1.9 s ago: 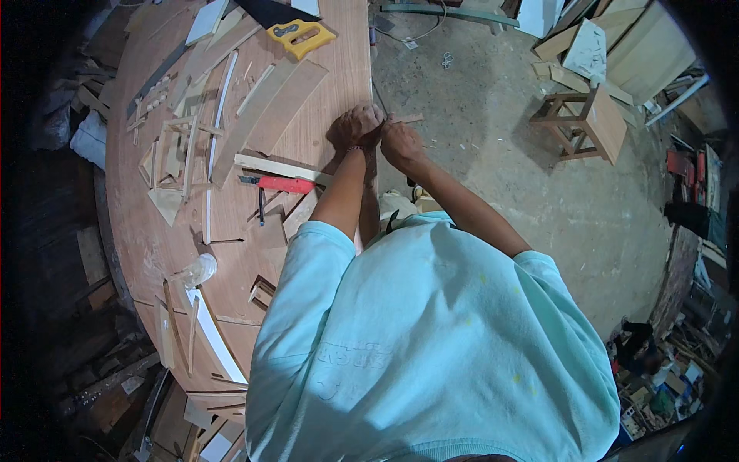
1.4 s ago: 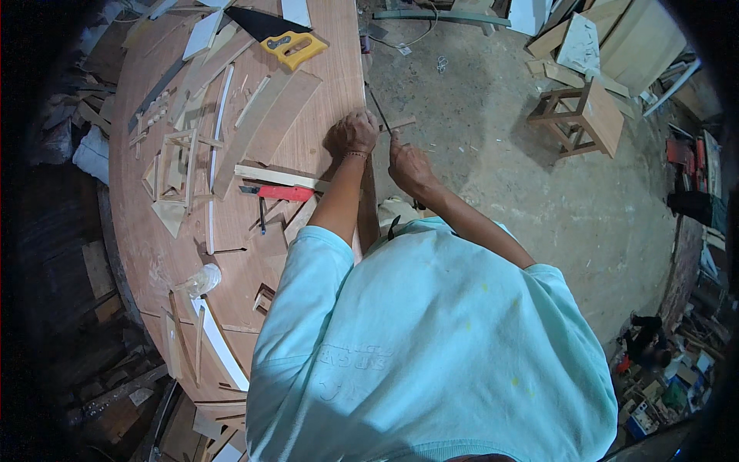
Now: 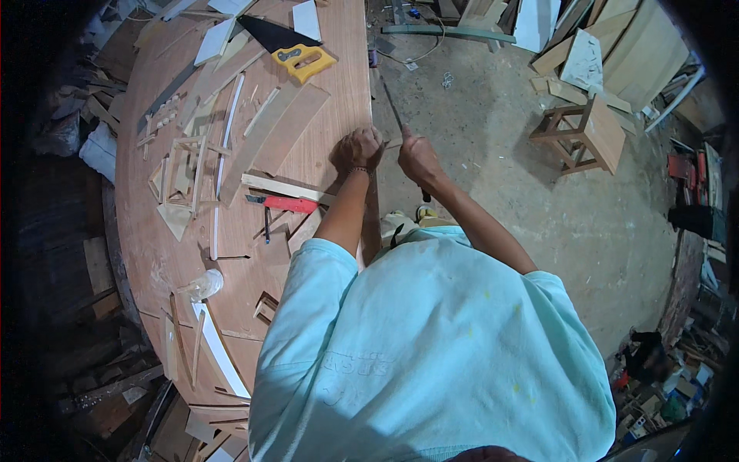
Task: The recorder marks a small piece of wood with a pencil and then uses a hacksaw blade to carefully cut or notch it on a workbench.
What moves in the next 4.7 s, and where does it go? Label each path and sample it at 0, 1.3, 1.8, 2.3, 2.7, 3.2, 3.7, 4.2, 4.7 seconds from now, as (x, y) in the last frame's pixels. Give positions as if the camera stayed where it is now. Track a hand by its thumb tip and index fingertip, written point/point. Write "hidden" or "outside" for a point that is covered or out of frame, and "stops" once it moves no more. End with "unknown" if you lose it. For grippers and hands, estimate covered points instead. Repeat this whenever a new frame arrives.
dark hacksaw blade: (401, 125) (421, 127) (401, 144) (393, 144) (391, 148) stops
left hand: (375, 130)/(371, 136) (370, 126)/(358, 126) (373, 130)/(362, 128) stops
right hand: (405, 148)/(408, 140) (413, 144)/(420, 145) (410, 171)/(416, 150) (403, 182)/(407, 153) (401, 182)/(403, 155) stops

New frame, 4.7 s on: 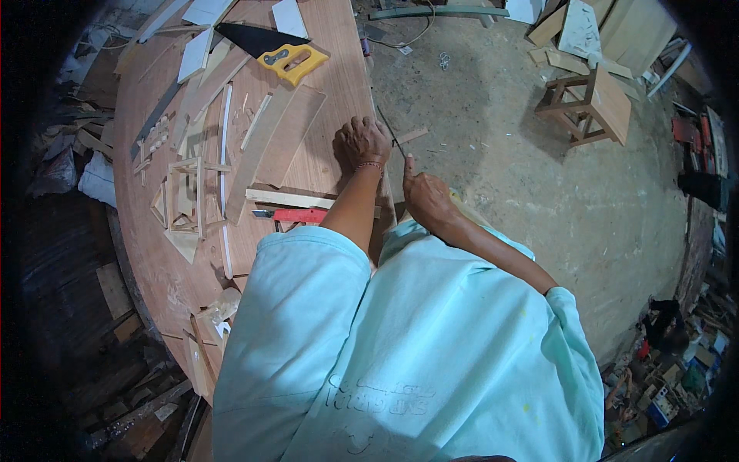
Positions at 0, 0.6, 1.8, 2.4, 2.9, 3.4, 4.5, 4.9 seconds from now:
dark hacksaw blade: (401, 148) (401, 148) (398, 140) (395, 143) (385, 126) (420, 128) (420, 119) (431, 132)
left hand: (377, 123)/(368, 125) (377, 123)/(368, 126) (376, 125)/(367, 126) (375, 124)/(366, 125) (373, 127)/(363, 127) (372, 122)/(364, 123) (403, 132)/(390, 137) (393, 123)/(404, 129)
right hand: (414, 185)/(414, 154) (416, 190)/(415, 155) (413, 179)/(412, 148) (408, 187)/(409, 155) (396, 158)/(396, 131) (425, 155)/(428, 143) (421, 135)/(423, 131) (414, 147)/(429, 142)

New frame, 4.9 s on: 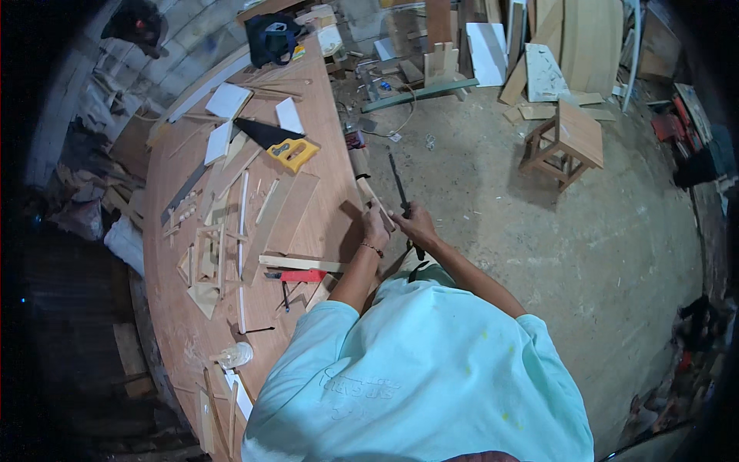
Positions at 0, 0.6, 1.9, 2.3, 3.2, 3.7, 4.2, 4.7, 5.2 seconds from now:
small wooden strip: (375, 202) (376, 202) (371, 217) (372, 215) (377, 206) (376, 203) (377, 202) (377, 202) (372, 206)
dark hacksaw blade: (403, 200) (413, 193) (397, 188) (397, 189) (387, 198) (378, 206) stops
left hand: (372, 198)/(382, 201) (376, 201)/(377, 203) (362, 203)/(356, 211) (364, 219)/(358, 216) (365, 213)/(360, 206) (364, 215)/(361, 205) (367, 212)/(367, 205) (366, 215)/(369, 206) (363, 216)/(360, 211)
right hand: (390, 214)/(404, 210) (399, 207)/(406, 205) (394, 198)/(396, 201) (393, 199)/(397, 202) (395, 220)/(394, 208) (393, 239)/(392, 210) stops

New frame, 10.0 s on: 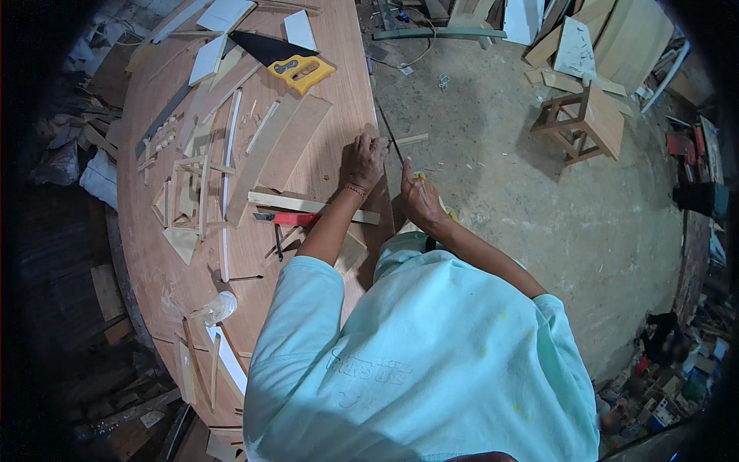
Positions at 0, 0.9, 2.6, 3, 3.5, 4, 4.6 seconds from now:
right hand: (408, 195)/(415, 159) (408, 190)/(413, 154) (405, 188)/(412, 155) (407, 186)/(413, 155) (406, 186)/(411, 154) (405, 187)/(411, 154) (400, 182)/(406, 151)

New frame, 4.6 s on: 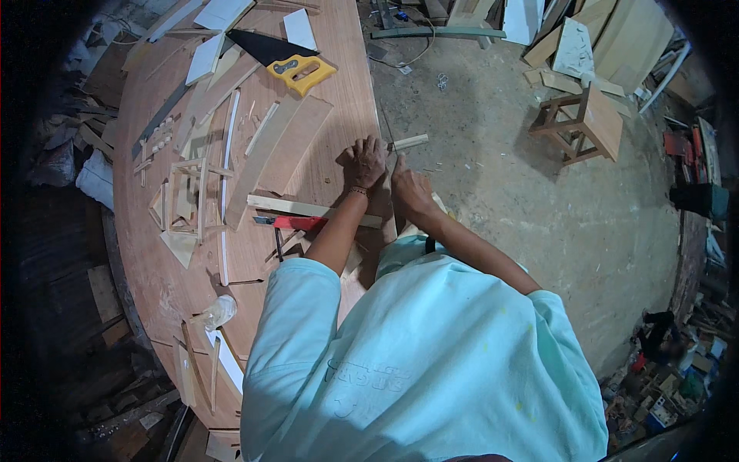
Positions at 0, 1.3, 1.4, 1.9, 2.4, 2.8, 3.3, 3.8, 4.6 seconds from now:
right hand: (398, 185)/(405, 154) (403, 190)/(411, 161) (403, 187)/(410, 161) (393, 169)/(398, 150) (409, 187)/(413, 158) (406, 188)/(410, 165) (398, 183)/(402, 173) (392, 174)/(397, 159) (389, 178)/(397, 159)

